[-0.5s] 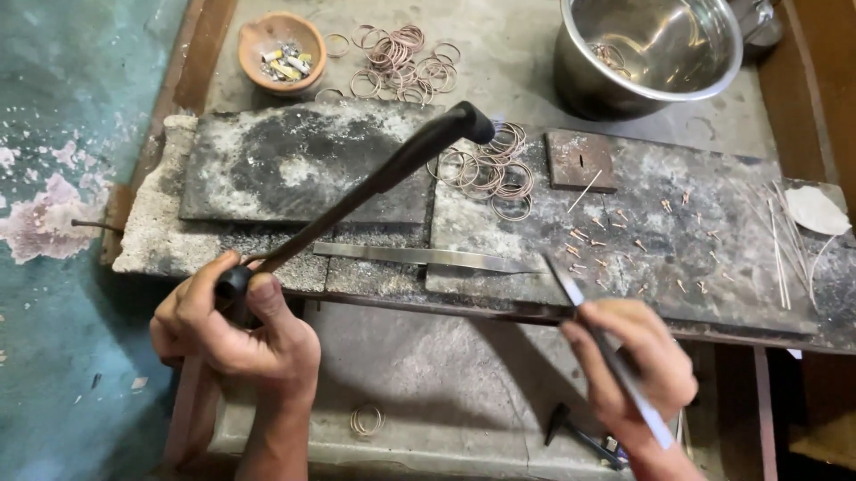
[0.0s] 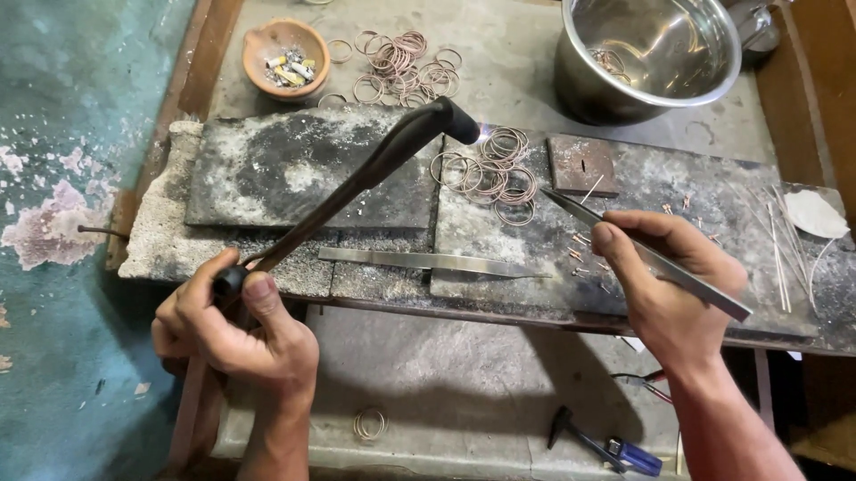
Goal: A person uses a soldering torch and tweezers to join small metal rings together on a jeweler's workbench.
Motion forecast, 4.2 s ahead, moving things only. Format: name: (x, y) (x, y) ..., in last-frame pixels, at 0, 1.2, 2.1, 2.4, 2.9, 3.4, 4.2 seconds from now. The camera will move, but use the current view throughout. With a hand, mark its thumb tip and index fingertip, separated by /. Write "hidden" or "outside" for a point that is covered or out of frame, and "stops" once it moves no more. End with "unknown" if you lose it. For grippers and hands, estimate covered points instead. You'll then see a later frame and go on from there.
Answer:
soldering torch with black nozzle: (342, 195) (461, 176) (553, 207) (561, 195) (562, 197) (562, 193) (404, 256)
long steel tweezers: (646, 254) (660, 360) (647, 381) (654, 360) (657, 338) (670, 341) (698, 261)
left hand: (257, 282)/(231, 257) (404, 259)/(382, 231) (476, 282)/(464, 252) (481, 278)/(463, 249) (463, 277)/(462, 246) (480, 280)/(459, 248) (311, 326)/(273, 293)
right hand: (599, 228)/(610, 214) (646, 334)/(646, 345) (644, 355)/(637, 360) (644, 344)/(638, 337) (630, 322)/(623, 316) (652, 324)/(638, 317) (662, 242)/(664, 232)

